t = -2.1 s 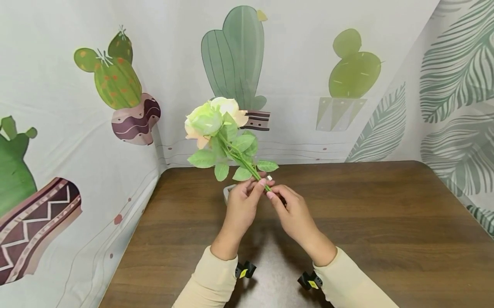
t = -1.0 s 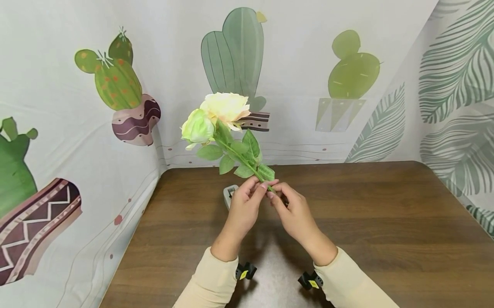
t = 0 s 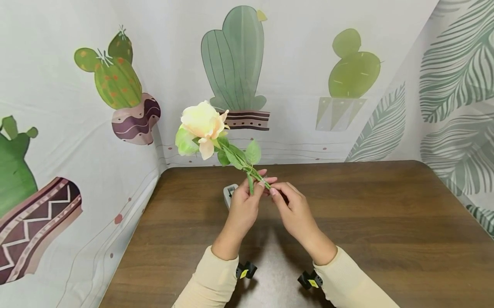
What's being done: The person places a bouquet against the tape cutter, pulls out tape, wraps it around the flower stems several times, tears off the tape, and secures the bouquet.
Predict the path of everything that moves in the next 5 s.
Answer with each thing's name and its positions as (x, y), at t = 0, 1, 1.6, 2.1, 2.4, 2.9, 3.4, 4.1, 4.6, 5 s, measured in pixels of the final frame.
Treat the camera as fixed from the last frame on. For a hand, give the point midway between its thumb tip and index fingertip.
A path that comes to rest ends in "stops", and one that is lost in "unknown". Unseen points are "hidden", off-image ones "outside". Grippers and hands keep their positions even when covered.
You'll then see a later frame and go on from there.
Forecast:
bouquet of pale roses: (223, 147) (221, 150) (222, 149) (222, 148) (224, 148) (225, 148) (227, 152) (228, 153) (234, 150) (236, 146)

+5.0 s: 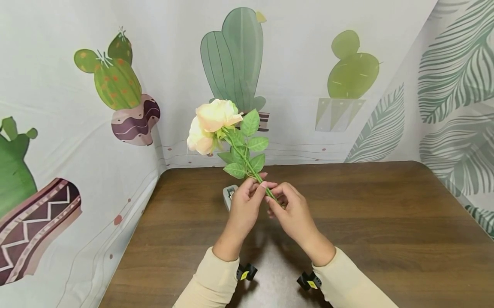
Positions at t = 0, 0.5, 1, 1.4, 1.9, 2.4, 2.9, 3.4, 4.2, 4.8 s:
bouquet of pale roses: (235, 147) (238, 144) (259, 146) (277, 156) (286, 166) (286, 171) (286, 179) (280, 187) (275, 196) (276, 199)
left hand: (265, 181) (263, 181) (269, 186) (277, 196) (282, 206) (284, 205) (282, 212) (281, 221) (278, 227) (276, 229)
right hand: (262, 197) (263, 195) (271, 183) (276, 177) (281, 180) (283, 181) (284, 187) (278, 194) (274, 204) (275, 208)

